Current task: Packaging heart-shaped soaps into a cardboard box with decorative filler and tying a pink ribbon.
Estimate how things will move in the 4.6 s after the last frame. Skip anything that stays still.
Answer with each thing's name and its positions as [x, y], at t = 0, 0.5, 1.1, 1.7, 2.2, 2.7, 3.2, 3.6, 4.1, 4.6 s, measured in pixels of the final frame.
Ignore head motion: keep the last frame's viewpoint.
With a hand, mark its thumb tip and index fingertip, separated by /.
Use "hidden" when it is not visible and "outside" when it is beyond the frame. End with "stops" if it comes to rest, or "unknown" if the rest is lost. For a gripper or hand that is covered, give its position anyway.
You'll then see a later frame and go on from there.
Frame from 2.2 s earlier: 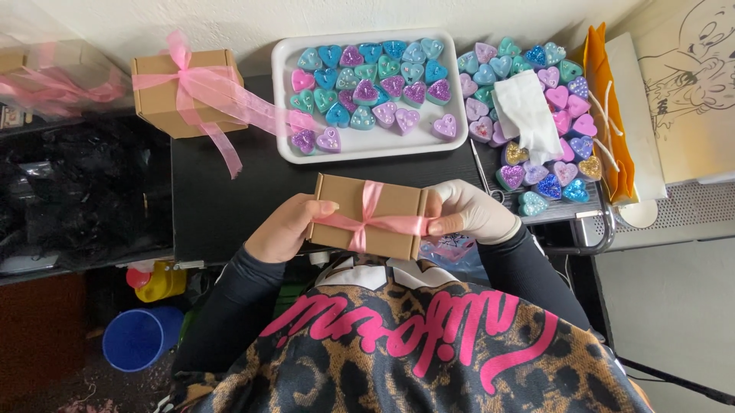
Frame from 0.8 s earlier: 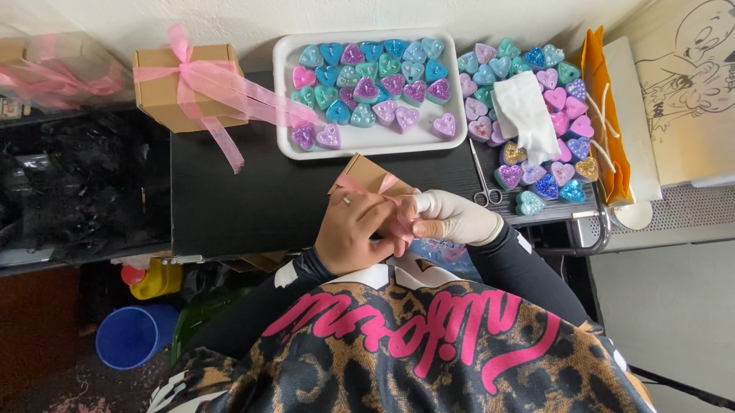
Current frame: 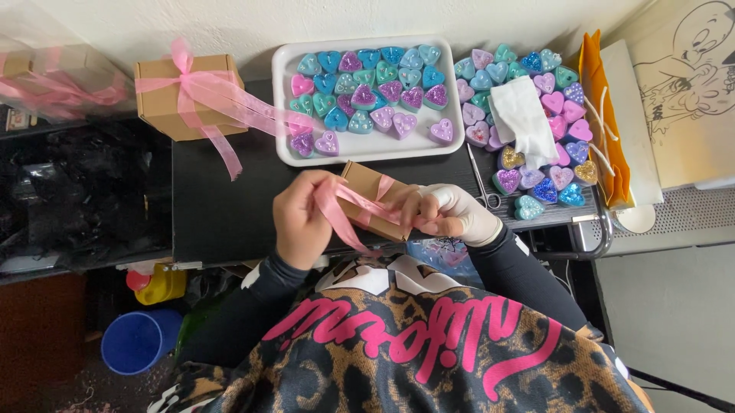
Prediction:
pink satin ribbon: [373, 208] [374, 216] [374, 210] [375, 211] [381, 208] [382, 206] [385, 202] [390, 197] [392, 200] [391, 205]
left hand: [339, 192]/[340, 185] [278, 146]/[286, 149] [247, 159]/[266, 167] [271, 163]/[259, 157] [379, 213]/[366, 207] [387, 210]/[378, 197] [379, 207]/[389, 191] [383, 208]/[384, 189] [385, 208]/[386, 197] [382, 211]/[385, 198]
right hand: [428, 232]/[441, 229] [421, 237]/[439, 231] [420, 228]/[437, 228] [408, 233]/[423, 232] [429, 229]/[443, 227] [427, 210]/[430, 218] [402, 206]/[410, 198] [396, 230]/[403, 211] [392, 226]/[400, 213] [428, 245]/[431, 238]

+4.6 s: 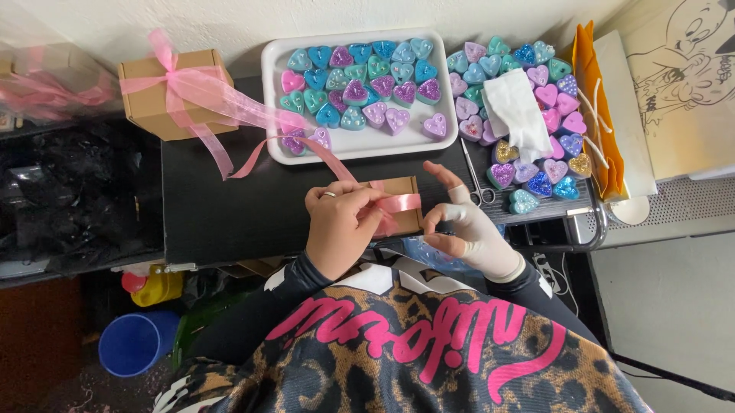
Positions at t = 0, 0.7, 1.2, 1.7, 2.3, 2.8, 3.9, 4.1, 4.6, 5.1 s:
small brown cardboard box: [381, 209] [381, 204] [380, 210] [386, 209] [388, 207] [399, 208] [401, 200] [401, 194] [395, 195] [395, 196]
pink satin ribbon: [388, 203] [390, 207] [392, 219] [389, 207] [387, 204] [395, 204] [398, 200] [397, 195] stops
left hand: [379, 209]/[382, 196] [379, 208]/[385, 198] [368, 209]/[385, 202] [391, 206]/[426, 191] [388, 216]/[378, 181] [376, 218]/[357, 226] [366, 224]/[369, 232] [369, 229]/[371, 236] [380, 239]/[373, 247] [386, 208]/[398, 192]
right hand: [426, 243]/[429, 235] [434, 263]/[433, 256] [602, 299]/[595, 296] [418, 227]/[410, 197] [404, 201]/[410, 192] [434, 197]/[421, 187] [422, 199]/[404, 187] [422, 192]/[408, 175] [415, 204]/[383, 188] [411, 203]/[396, 194]

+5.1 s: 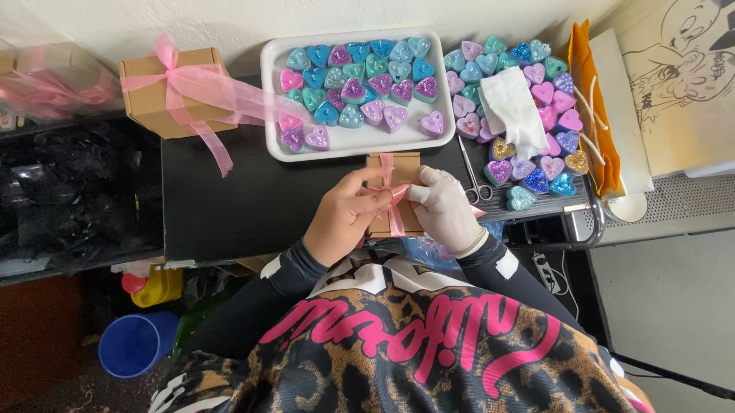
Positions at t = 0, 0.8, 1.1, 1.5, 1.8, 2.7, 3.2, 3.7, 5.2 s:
small brown cardboard box: [395, 195] [400, 195] [400, 200] [400, 203] [401, 207] [403, 205] [398, 211] [393, 205] [409, 198]
pink satin ribbon: [393, 195] [394, 193] [395, 194] [399, 196] [409, 208] [401, 199] stops
left hand: [386, 207]/[398, 190] [394, 199]/[390, 179] [395, 202]/[393, 182] [396, 200]/[387, 183] [401, 211]/[397, 149] [395, 199]/[404, 189] [393, 204]/[409, 169] [393, 211]/[396, 169] [367, 198]/[372, 185]
right hand: [412, 202]/[396, 193] [409, 189]/[413, 176] [412, 191]/[416, 175] [444, 190]/[439, 173] [448, 166]/[443, 141] [409, 204]/[435, 194] [402, 201]/[425, 174] [416, 197]/[416, 198] [428, 181]/[428, 158]

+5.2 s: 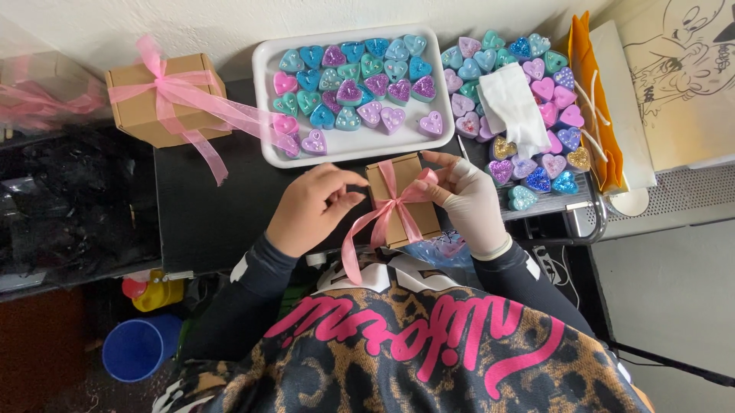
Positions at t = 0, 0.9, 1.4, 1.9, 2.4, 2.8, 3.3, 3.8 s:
small brown cardboard box: [403, 201] [376, 215] [381, 206] [381, 207] [384, 207] [382, 207] [344, 215] [120, 96]
pink satin ribbon: [395, 203] [372, 218] [381, 208] [385, 209] [388, 208] [385, 206] [344, 216] [117, 89]
left hand: [360, 202]/[365, 188] [372, 230]/[363, 193] [366, 228]/[384, 206] [369, 233]/[386, 209] [368, 233]/[388, 210] [373, 236]/[367, 186] [334, 250]/[305, 186] [135, 136]/[29, 68]
right hand: [422, 183]/[421, 160] [389, 224]/[365, 174] [399, 189]/[376, 165] [388, 174]/[387, 164] [396, 157]/[389, 140] [387, 205]/[382, 183] [406, 224]/[408, 182] [404, 215]/[401, 197]

